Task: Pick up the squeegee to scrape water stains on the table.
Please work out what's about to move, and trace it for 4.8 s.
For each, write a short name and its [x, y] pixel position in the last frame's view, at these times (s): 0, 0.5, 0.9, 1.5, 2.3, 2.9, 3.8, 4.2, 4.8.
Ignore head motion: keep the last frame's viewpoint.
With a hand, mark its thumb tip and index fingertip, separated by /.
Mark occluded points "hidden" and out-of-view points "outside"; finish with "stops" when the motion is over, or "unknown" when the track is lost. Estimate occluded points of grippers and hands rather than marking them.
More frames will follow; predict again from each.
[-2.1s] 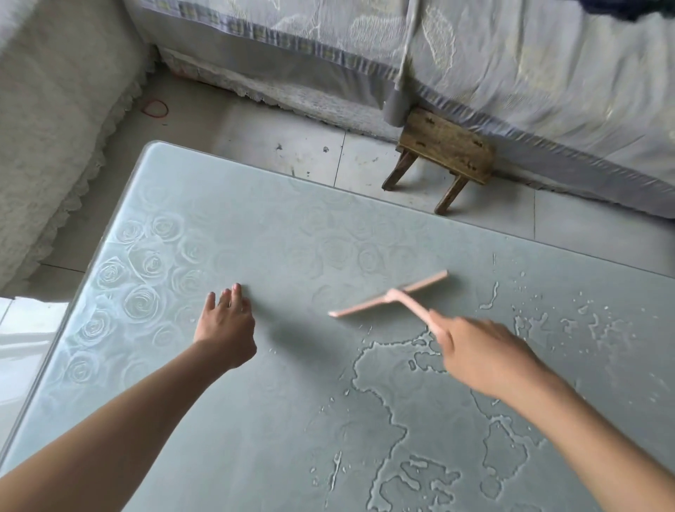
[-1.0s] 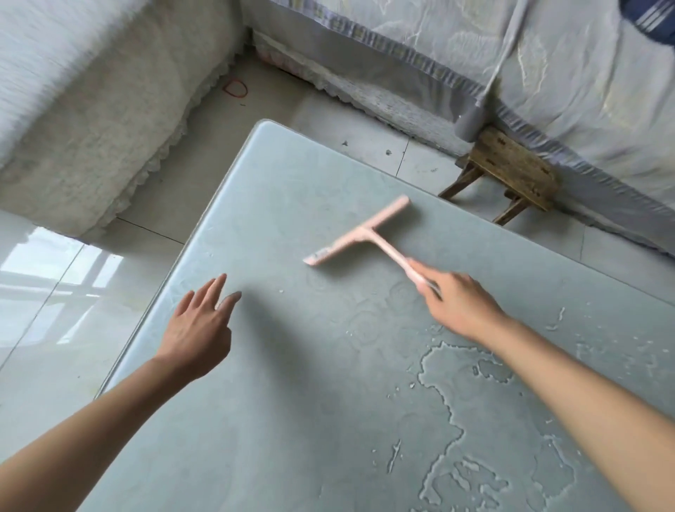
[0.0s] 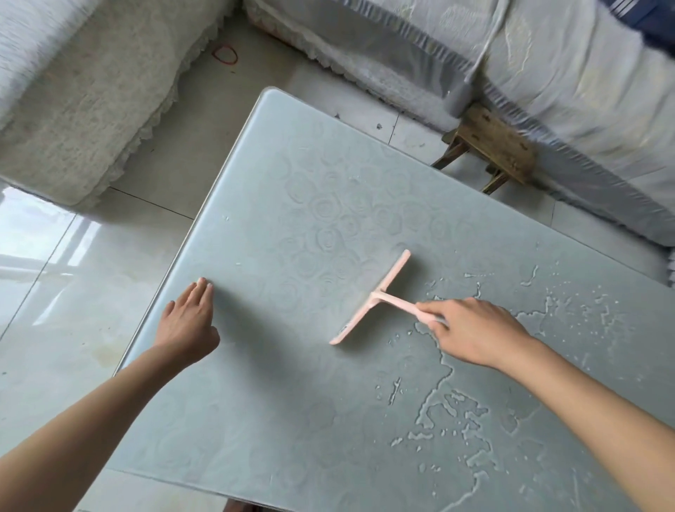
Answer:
pink squeegee: [386, 299] [205, 312] [310, 341] [211, 354] [198, 363] [151, 407] [272, 439] [267, 463] [362, 415]
left hand: [203, 324]/[205, 277] [177, 323]/[164, 280] [163, 342]/[150, 300] [131, 364]/[137, 362] [96, 393]/[110, 410] [90, 390]/[116, 402] [143, 439]/[112, 408] [177, 448]/[163, 415] [184, 440]/[176, 391]
right hand: [430, 315]/[413, 299] [255, 328]/[237, 311] [329, 354]/[323, 340] [261, 380]/[246, 363] [240, 376]/[228, 354] [209, 428]/[187, 394] [332, 466]/[308, 437] [323, 478]/[303, 459] [420, 445]/[402, 420]

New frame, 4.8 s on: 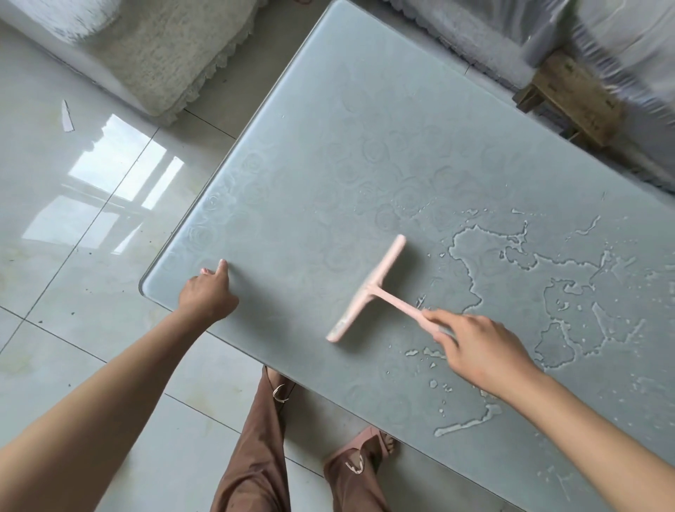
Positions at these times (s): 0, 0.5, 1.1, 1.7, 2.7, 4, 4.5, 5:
pink squeegee: [382, 295] [317, 313] [364, 372] [476, 351] [383, 180] [527, 295] [654, 364] [582, 294]
left hand: [222, 296]/[220, 259] [265, 279]/[221, 254] [285, 319]/[265, 285] [324, 326]/[312, 312] [315, 218]/[327, 190] [391, 256]/[392, 223] [471, 353]/[454, 320] [429, 371]/[412, 346]
right hand: [435, 327]/[420, 306] [365, 335]/[354, 320] [411, 388]/[393, 373] [523, 371]/[499, 354] [431, 211]/[412, 199] [567, 345]/[560, 312] outside [611, 347]/[596, 318]

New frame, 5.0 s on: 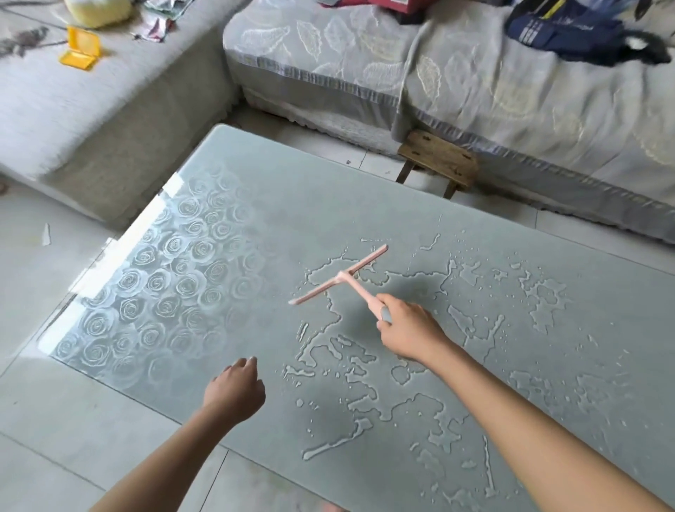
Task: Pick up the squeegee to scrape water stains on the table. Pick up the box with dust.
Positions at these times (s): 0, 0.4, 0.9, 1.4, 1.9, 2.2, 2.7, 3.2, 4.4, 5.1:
pink squeegee: [350, 281] [268, 317] outside outside hidden hidden hidden hidden hidden hidden
left hand: [255, 376]/[251, 359] [201, 406]/[196, 379] outside outside unknown
right hand: [379, 320]/[375, 300] [309, 353]/[303, 324] outside outside unknown

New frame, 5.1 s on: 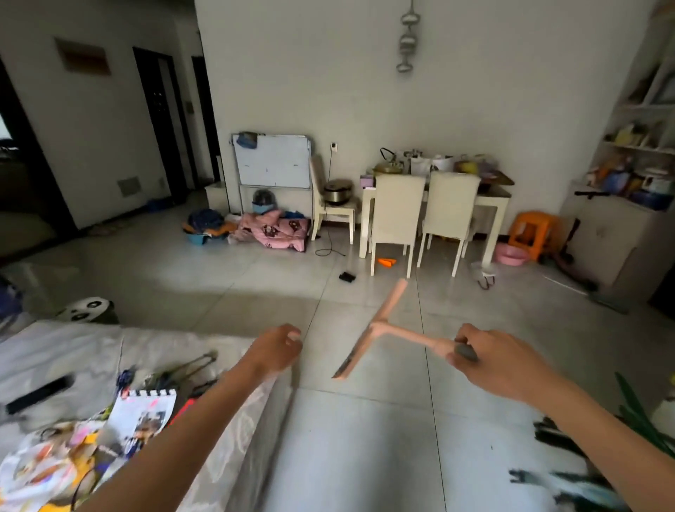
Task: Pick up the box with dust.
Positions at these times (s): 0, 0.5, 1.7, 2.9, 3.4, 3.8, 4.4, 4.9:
pink squeegee: [388, 329] [370, 216] [371, 160] [369, 161] [367, 160] [366, 161] [361, 187] [362, 227]
pink box with dust: [367, 181] [367, 181] [367, 181] [364, 176] [363, 176] [365, 170] [385, 198] [406, 243]
left hand: [294, 345]/[299, 340] [327, 225]/[328, 224] [350, 169]/[350, 171] [362, 176]/[358, 181] [358, 177]/[359, 178] [358, 171]/[359, 173] [376, 193]/[376, 195] [398, 231]/[398, 233]
right hand: [447, 350]/[461, 349] [398, 224]/[405, 224] [384, 162]/[387, 164] [375, 162]/[377, 162] [370, 160]/[373, 160] [366, 164]/[369, 164] [348, 189]/[347, 190] [339, 225]/[335, 228]

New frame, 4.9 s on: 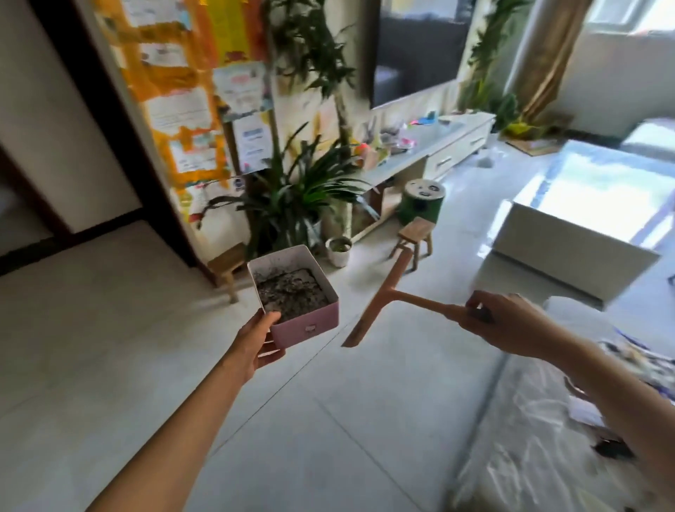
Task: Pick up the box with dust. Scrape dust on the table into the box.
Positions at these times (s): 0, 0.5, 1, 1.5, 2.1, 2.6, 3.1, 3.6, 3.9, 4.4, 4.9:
pink squeegee: [399, 296] [495, 200] [529, 151] [566, 127] [568, 118] [581, 133] [586, 161] [608, 171] [600, 173] [594, 172] [581, 165]
pink box with dust: [294, 296] [427, 188] [478, 137] [526, 113] [531, 104] [548, 113] [553, 135] [548, 152] [545, 156] [547, 154] [549, 152]
left hand: [279, 317]/[281, 320] [409, 203]/[406, 208] [463, 151]/[460, 154] [511, 128]/[508, 132] [519, 119]/[515, 122] [538, 126]/[529, 133] [540, 150]/[536, 151] [537, 162]/[528, 164] stops
right hand: [456, 318]/[469, 316] [533, 214]/[542, 215] [556, 160]/[565, 161] [588, 133]/[593, 135] [581, 122]/[586, 122] [594, 135]/[597, 135] [608, 159]/[607, 159] [628, 166]/[630, 168] [619, 170]/[618, 173] [614, 169]/[612, 171] [600, 164]/[597, 164]

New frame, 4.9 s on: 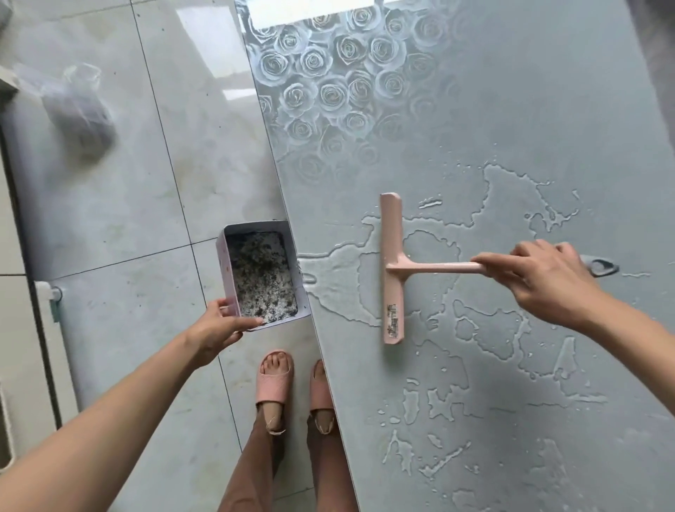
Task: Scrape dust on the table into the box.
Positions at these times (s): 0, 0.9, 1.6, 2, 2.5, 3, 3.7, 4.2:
pink squeegee: [411, 267] [330, 270] [463, 249] [357, 239] [333, 231] [323, 216] [293, 231] [464, 301]
pink box with dust: [263, 276] [264, 275] [262, 268] [260, 266] [256, 243] [255, 239] [248, 235] [261, 274]
left hand: [261, 324]/[240, 302] [261, 324]/[242, 301] [251, 324]/[240, 309] [250, 320]/[243, 302] [247, 294]/[235, 275] [245, 288]/[232, 267] [242, 283]/[230, 260] [250, 327]/[236, 299]
right hand: [488, 272]/[471, 257] [395, 257]/[378, 250] [534, 250]/[522, 238] [424, 225]/[406, 220] [399, 217]/[384, 214] [384, 196]/[367, 194] [353, 203]/[332, 200] [558, 336]/[538, 313]

